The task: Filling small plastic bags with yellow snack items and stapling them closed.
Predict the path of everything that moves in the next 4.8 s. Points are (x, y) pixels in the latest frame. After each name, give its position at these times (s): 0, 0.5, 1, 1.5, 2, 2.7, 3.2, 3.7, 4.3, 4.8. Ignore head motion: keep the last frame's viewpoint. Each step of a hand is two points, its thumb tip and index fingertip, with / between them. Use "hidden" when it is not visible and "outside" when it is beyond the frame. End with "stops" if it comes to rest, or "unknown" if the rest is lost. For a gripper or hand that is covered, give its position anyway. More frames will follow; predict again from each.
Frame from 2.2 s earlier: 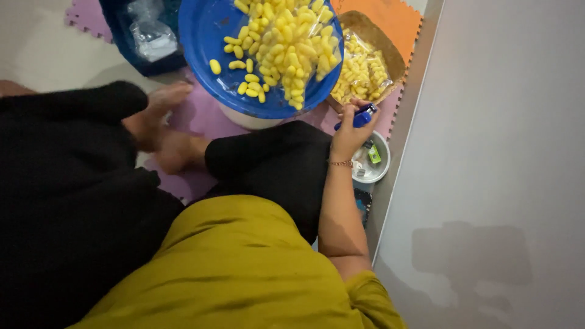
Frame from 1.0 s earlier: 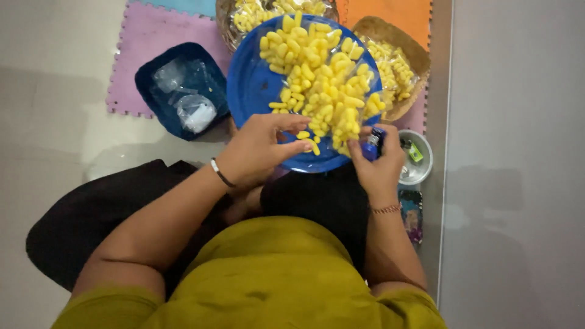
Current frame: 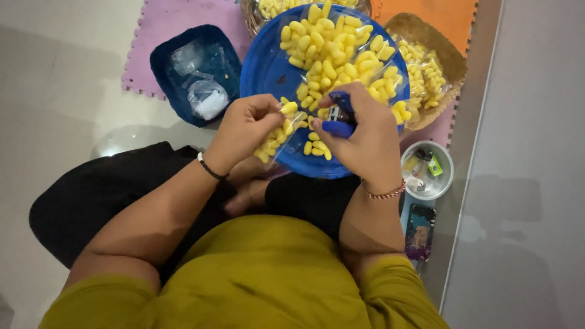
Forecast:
blue stapler: (338, 116) (316, 129) (335, 117) (338, 116) (334, 118) (309, 139) (305, 143) (309, 140) (312, 137) (317, 119)
small clear bag of yellow snacks: (278, 132) (281, 129) (284, 124) (288, 118) (284, 123) (282, 128) (287, 132) (286, 134) (285, 133) (289, 139)
left hand: (281, 120)/(284, 121) (287, 122)/(284, 125) (292, 112)/(289, 111) (294, 108)/(292, 110) (297, 130)/(293, 117) (290, 135)/(289, 126) (287, 146)/(292, 123) (289, 144)/(294, 127) (284, 133)/(292, 127) (292, 128)/(294, 119)
right hand: (311, 123)/(322, 102) (299, 136)/(311, 113) (303, 118)/(317, 111) (302, 116)/(322, 105) (301, 118)/(318, 110) (312, 149)/(326, 120) (309, 150)/(319, 122) (311, 149)/(320, 122) (305, 149)/(326, 116) (302, 138)/(312, 106)

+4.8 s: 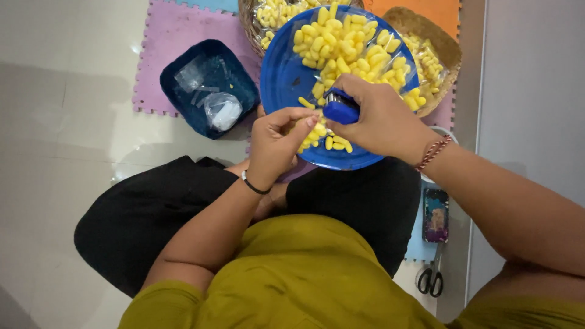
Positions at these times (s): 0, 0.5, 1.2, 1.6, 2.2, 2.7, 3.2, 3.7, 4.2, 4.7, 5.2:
blue stapler: (340, 107) (341, 135) (336, 141) (343, 137) (343, 124) hidden hidden hidden (365, 140) stops
small clear bag of yellow snacks: (310, 132) (310, 133) (311, 139) (315, 138) (338, 105) (360, 111) (352, 115) (376, 127) (466, 60) hidden hidden
small clear bag of yellow snacks: (414, 99) (414, 99) (414, 99) (414, 99) (414, 99) (414, 99) (414, 99) (414, 99) (414, 99) (414, 99) (485, 109)
left hand: (317, 118)/(318, 109) (322, 133)/(325, 121) (332, 157)/(327, 127) (328, 152)/(331, 123) (338, 112)/(332, 85) (362, 126)/(356, 91) (366, 136)/(347, 85) (380, 138)/(384, 83) (306, 98)/(304, 70) (314, 104)/(318, 87) (323, 112)/(330, 95)
right hand: (327, 127)/(334, 95) (336, 148)/(351, 110) (334, 147)/(348, 124) (335, 149)/(352, 125) (338, 141)/(340, 106) (354, 132)/(364, 119) (354, 132)/(360, 121) (370, 134)/(385, 114) (507, 70)/(536, 50) (461, 107)/(460, 106) (453, 109)/(452, 108)

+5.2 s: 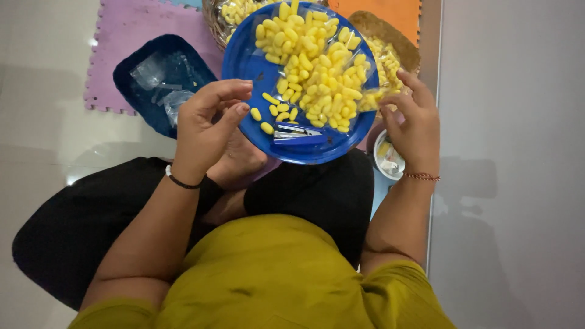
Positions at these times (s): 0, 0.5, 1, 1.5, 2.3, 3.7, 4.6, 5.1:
small clear bag of yellow snacks: (371, 101) (319, 115) (261, 117) (258, 117) (263, 123) (265, 130) (263, 128) (258, 130)
left hand: (245, 105)/(250, 88) (303, 164)/(294, 106) (266, 132)/(266, 113) (264, 132)/(261, 113) (262, 134)/(263, 126) (258, 122)/(268, 118) (265, 130)/(266, 113) (270, 137)/(267, 113)
right hand: (384, 105)/(382, 104) (343, 122)/(342, 118) (267, 133)/(275, 84) (272, 129)/(272, 110) (269, 130)/(273, 126) (266, 133)/(284, 138) (275, 130)/(273, 119) (272, 133)/(269, 119)

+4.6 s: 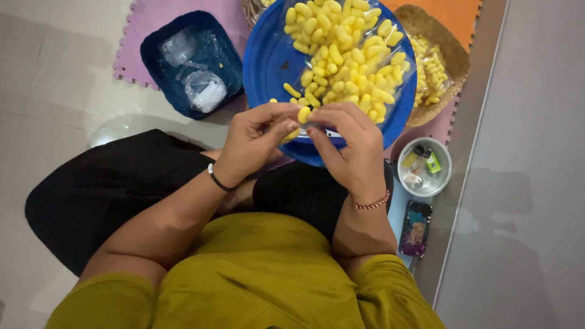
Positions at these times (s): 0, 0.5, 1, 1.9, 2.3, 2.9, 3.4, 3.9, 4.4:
blue stapler: (327, 137) (327, 137) (327, 137) (327, 137) (327, 137) (312, 126) (324, 128) (318, 131) (315, 133)
small clear bag of yellow snacks: (297, 123) (292, 125) (291, 129) (293, 132) (290, 135) (274, 112) (278, 121) (278, 126) (279, 127)
left hand: (296, 125)/(300, 107) (300, 133)/(301, 108) (301, 131)/(301, 109) (292, 117)/(297, 113) (297, 126)/(295, 112) (290, 109)/(288, 95) (289, 124)/(291, 112) (294, 131)/(296, 118) (295, 133)/(298, 110)
right hand: (308, 126)/(307, 115) (304, 130)/(303, 115) (303, 133)/(300, 126) (304, 130)/(308, 112) (316, 120)/(314, 114) (315, 137)/(318, 110) (313, 148)/(327, 107) (316, 146)/(329, 116) (313, 146)/(330, 119)

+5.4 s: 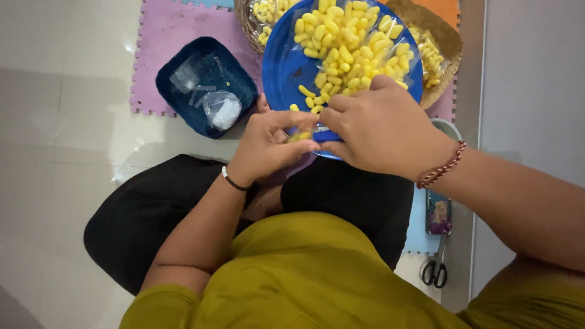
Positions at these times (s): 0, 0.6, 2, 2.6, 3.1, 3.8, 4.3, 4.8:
blue stapler: (326, 133) (324, 140) (325, 143) (336, 132) (333, 120) (370, 122) stops
small clear bag of yellow snacks: (301, 134) (293, 138) (304, 139) (283, 122) (306, 100) (337, 70) (352, 74) (380, 73)
left hand: (310, 147)/(312, 125) (307, 139)/(309, 129) (320, 158)/(316, 132) (286, 129)/(298, 108) (302, 95)/(301, 72) (345, 93)/(326, 37) (363, 109)/(351, 58) (374, 108)/(348, 41)
right hand: (324, 142)/(339, 122) (321, 150)/(333, 119) (323, 150)/(337, 129) (324, 149)/(328, 114) (323, 141)/(324, 101) (341, 90)/(352, 72) (364, 103)/(367, 85) (372, 92)/(392, 84)

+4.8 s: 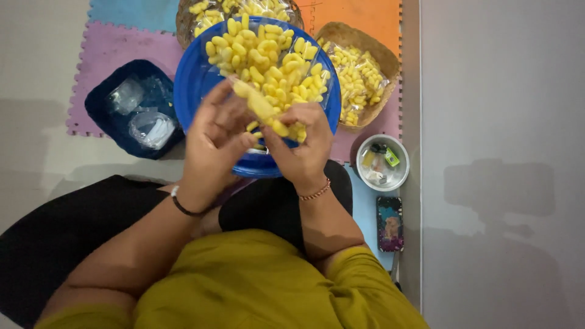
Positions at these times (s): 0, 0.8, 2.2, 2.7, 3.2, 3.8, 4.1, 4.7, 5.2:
small clear bag of yellow snacks: (265, 110) (237, 111) hidden hidden hidden hidden hidden hidden hidden
small clear bag of yellow snacks: hidden hidden (281, 123) (281, 123) (243, 156) (230, 147) (228, 143) (233, 144) (228, 141)
left hand: (259, 142)/(234, 82) (248, 132)/(241, 86) (180, 113)/(176, 94) (198, 123)/(199, 108) (255, 170)/(254, 140) (234, 151)/(235, 134) (225, 139)/(226, 132) (233, 144)/(225, 134) (234, 137)/(227, 132)
right hand: (260, 127)/(279, 120) (242, 137)/(255, 127) (289, 111)/(290, 99) (287, 120)/(288, 118) (247, 155)/(245, 152) (238, 140)/(240, 118) (234, 143)/(240, 130) (233, 151)/(238, 139) (233, 147)/(234, 152)

